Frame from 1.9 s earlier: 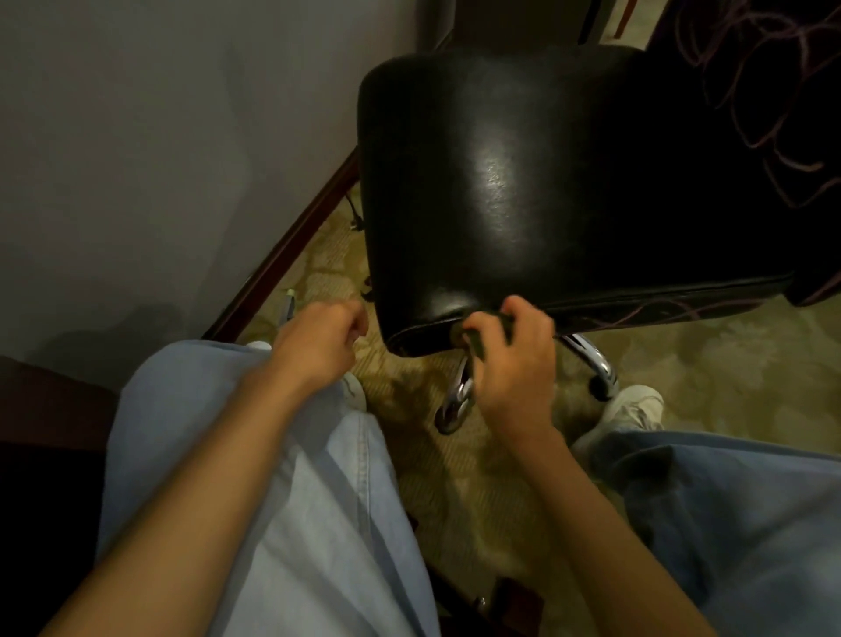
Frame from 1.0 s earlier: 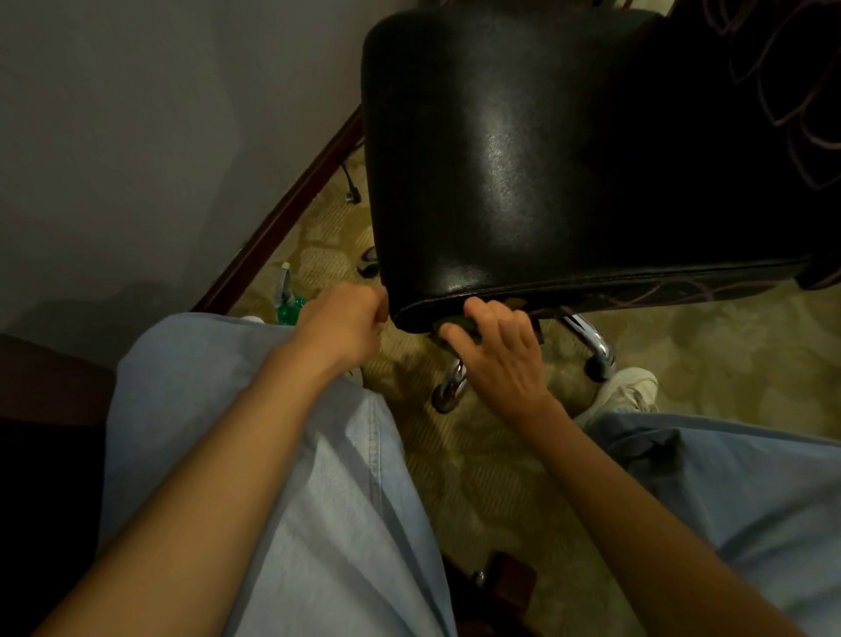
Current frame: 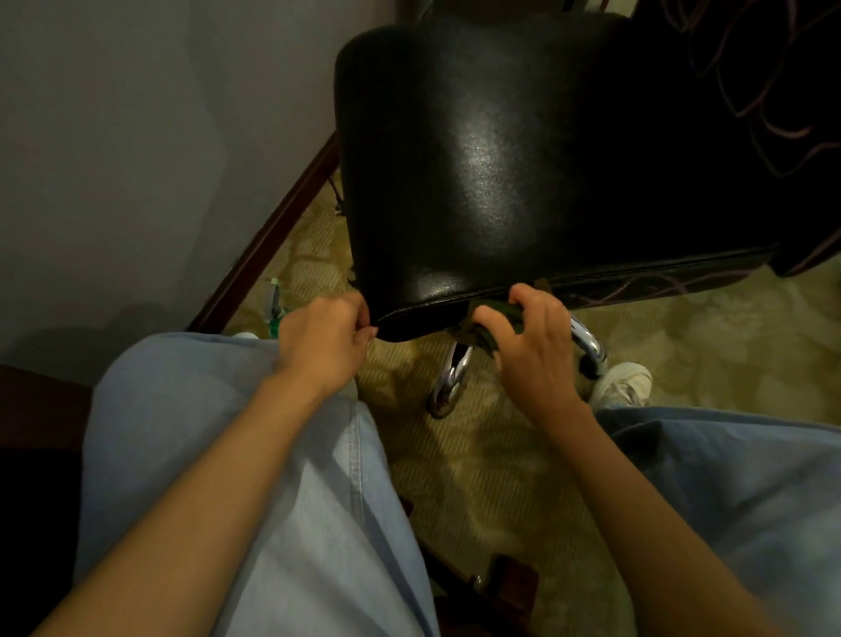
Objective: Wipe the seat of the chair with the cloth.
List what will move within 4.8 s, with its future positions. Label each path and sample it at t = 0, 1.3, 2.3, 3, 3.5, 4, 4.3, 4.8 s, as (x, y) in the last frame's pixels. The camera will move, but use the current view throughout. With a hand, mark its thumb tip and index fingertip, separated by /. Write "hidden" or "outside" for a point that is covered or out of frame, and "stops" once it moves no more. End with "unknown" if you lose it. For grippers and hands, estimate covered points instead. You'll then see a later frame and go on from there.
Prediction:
dark green cloth: (494, 320) (434, 303) (499, 311) (515, 289) (573, 291) (503, 269) (665, 305) (514, 300)
black leather swivel chair: (559, 168) (565, 167) (564, 165) (578, 162) (580, 161) (584, 159) stops
left hand: (377, 317)/(368, 316) (354, 295)/(354, 280) (410, 281)/(412, 274) (388, 269)/(391, 264) (419, 252)/(419, 247) (439, 253)/(437, 250) stops
right hand: (489, 329)/(485, 303) (443, 332)/(423, 299) (510, 311)/(504, 287) (507, 299)/(513, 266) (575, 300)/(572, 274) (498, 305)/(492, 268) (657, 305)/(665, 288) (495, 324)/(499, 296)

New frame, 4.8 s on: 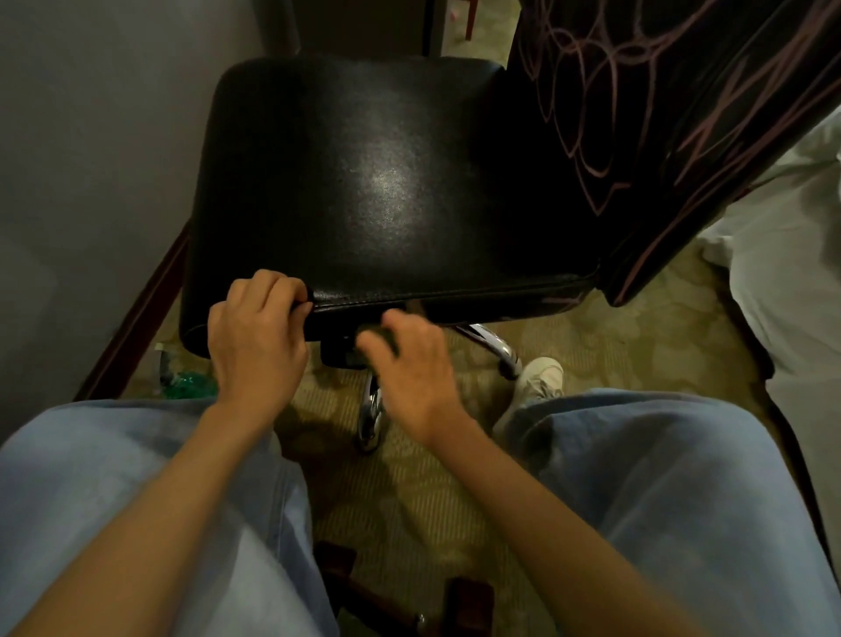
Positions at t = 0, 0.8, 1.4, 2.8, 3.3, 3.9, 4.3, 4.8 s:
dark green cloth: (384, 334) (398, 325) (546, 327) (485, 339) (592, 289) (454, 301) (558, 285) (408, 309)
black leather swivel chair: (440, 187) (452, 191) (461, 190) (467, 187) (466, 193) (466, 185) (471, 187) (467, 192)
left hand: (300, 303)/(297, 299) (278, 296)/(275, 291) (290, 296)/(290, 288) (295, 294)/(294, 290) (297, 296)/(296, 291) (300, 298)/(303, 293) (334, 311)/(333, 297) (337, 314)/(340, 298)
right hand: (372, 360)/(365, 334) (390, 371)/(375, 326) (539, 328)/(541, 311) (476, 328)/(489, 316) (586, 289)/(599, 277) (453, 326)/(456, 286) (552, 292)/(571, 260) (406, 335)/(412, 292)

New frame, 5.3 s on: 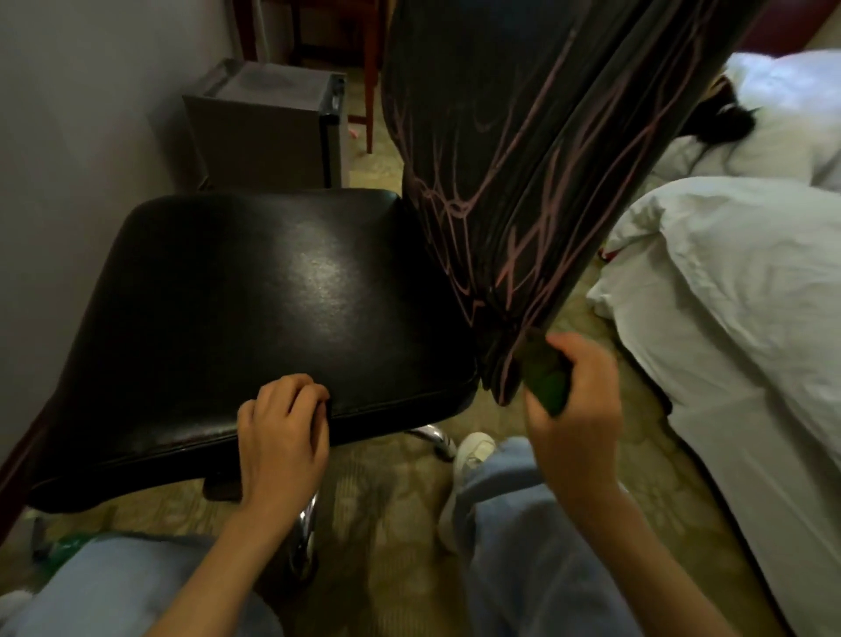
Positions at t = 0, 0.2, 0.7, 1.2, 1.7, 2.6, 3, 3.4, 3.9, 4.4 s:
dark green cloth: (544, 372) (547, 346) (511, 381) (511, 335) (502, 384) (548, 335) (555, 371) (533, 334) (508, 348) (528, 366)
black leather swivel chair: (368, 309) (360, 302) (365, 300) (366, 297) (371, 292) (371, 288) (377, 284) stops
left hand: (319, 408)/(322, 398) (326, 406)/(329, 387) (338, 418)/(341, 387) (342, 408)/(345, 385) (353, 410)/(357, 389) (362, 416)/(367, 389) (369, 403)/(372, 387) (366, 398)/(368, 385) (367, 411)/(372, 388) (366, 408)/(368, 388)
right hand: (535, 376)/(550, 337) (556, 338)/(557, 303) (513, 376)/(507, 355) (512, 333)/(515, 332) (501, 375)/(500, 371) (519, 351)/(507, 343) (522, 396)/(508, 378) (533, 336)/(543, 315) (506, 343)/(515, 335) (521, 370)/(530, 356)

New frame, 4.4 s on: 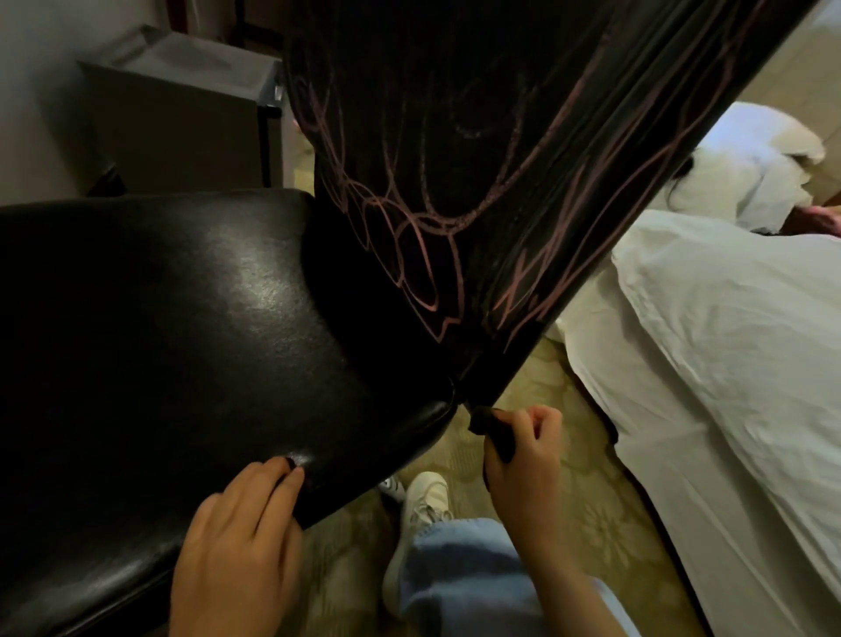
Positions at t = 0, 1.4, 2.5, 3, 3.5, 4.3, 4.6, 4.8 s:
dark green cloth: (495, 431) (562, 348) (541, 326) (502, 385) (595, 273) (630, 212) (567, 286) (523, 336)
left hand: (293, 513)/(299, 474) (288, 523)/(300, 483) (297, 496)/(298, 482) (294, 505)/(298, 478) (283, 522)/(293, 481) (295, 492)/(297, 481) (299, 493)/(298, 492) (315, 483)/(309, 485)
right hand: (487, 433)/(499, 420) (554, 354)/(548, 325) (530, 329)/(538, 301) (494, 399)/(497, 373) (592, 273)/(594, 239) (629, 211)/(640, 168) (556, 309)/(563, 265) (519, 360)/(517, 330)

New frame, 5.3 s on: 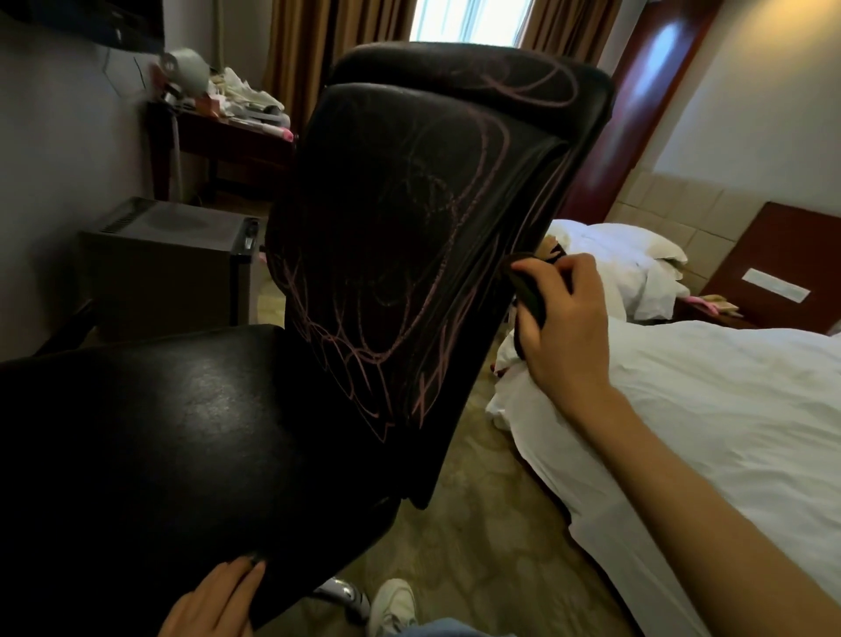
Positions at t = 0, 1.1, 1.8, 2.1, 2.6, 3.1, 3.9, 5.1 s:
dark green cloth: (528, 289) (511, 288) (524, 257) (512, 274) (477, 357) (585, 182) (562, 176) (500, 271)
black leather swivel chair: (302, 427) (297, 437) (296, 435) (300, 437) (289, 437) (302, 415) (302, 402) (307, 397)
left hand: (260, 585)/(261, 587) (237, 614)/(252, 590) (235, 612)/(248, 578) (236, 620)/(248, 581) (248, 630)/(255, 595) (306, 530)/(308, 499) (319, 516)/(324, 471) (326, 511)/(328, 465)
right hand: (520, 287)/(523, 259) (500, 289)/(505, 270) (515, 254)/(519, 230) (508, 284)/(513, 263) (464, 356)/(466, 343) (574, 179)/(583, 150) (558, 176)/(566, 151) (508, 287)/(510, 254)

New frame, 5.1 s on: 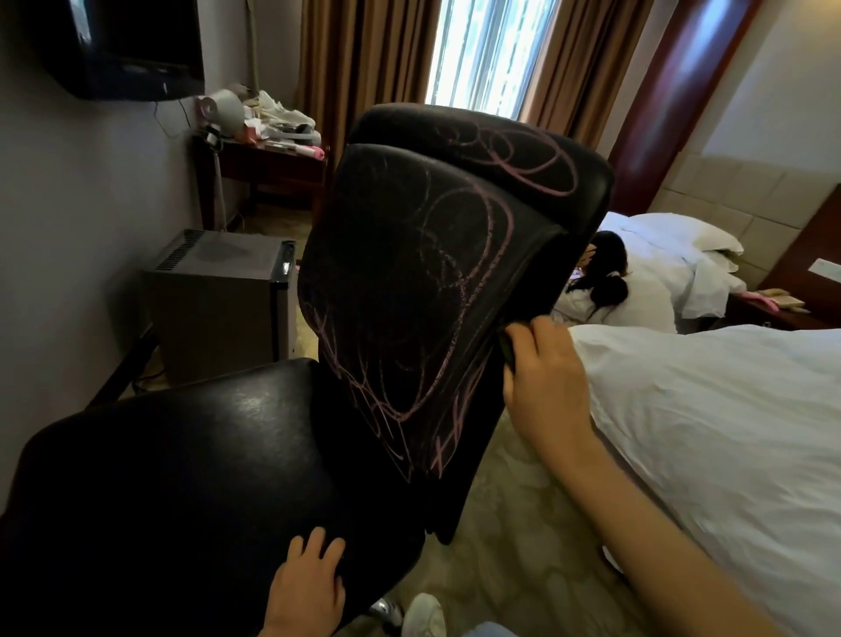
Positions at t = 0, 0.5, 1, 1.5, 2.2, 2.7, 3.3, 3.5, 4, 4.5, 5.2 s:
dark green cloth: (507, 347) (544, 300) (494, 375) (523, 348) (483, 399) (531, 304) (479, 393) (516, 345) (459, 409) (469, 410) (480, 399)
left hand: (353, 559)/(355, 513) (344, 613)/(344, 565) (361, 570)/(358, 528) (346, 589)/(346, 550) (349, 584)/(353, 544) (357, 588)/(357, 538) (348, 580)/(351, 539) (348, 580)/(350, 539) (351, 579)/(350, 539) stops
right hand: (515, 361)/(516, 331) (547, 302)/(554, 278) (508, 389)/(507, 363) (515, 350)/(526, 322) (481, 413)/(484, 387) (521, 297)/(529, 281) (472, 390)/(471, 371) (510, 338)/(508, 316) (455, 403)/(451, 386) (467, 405)/(464, 387) (485, 397)/(477, 383)

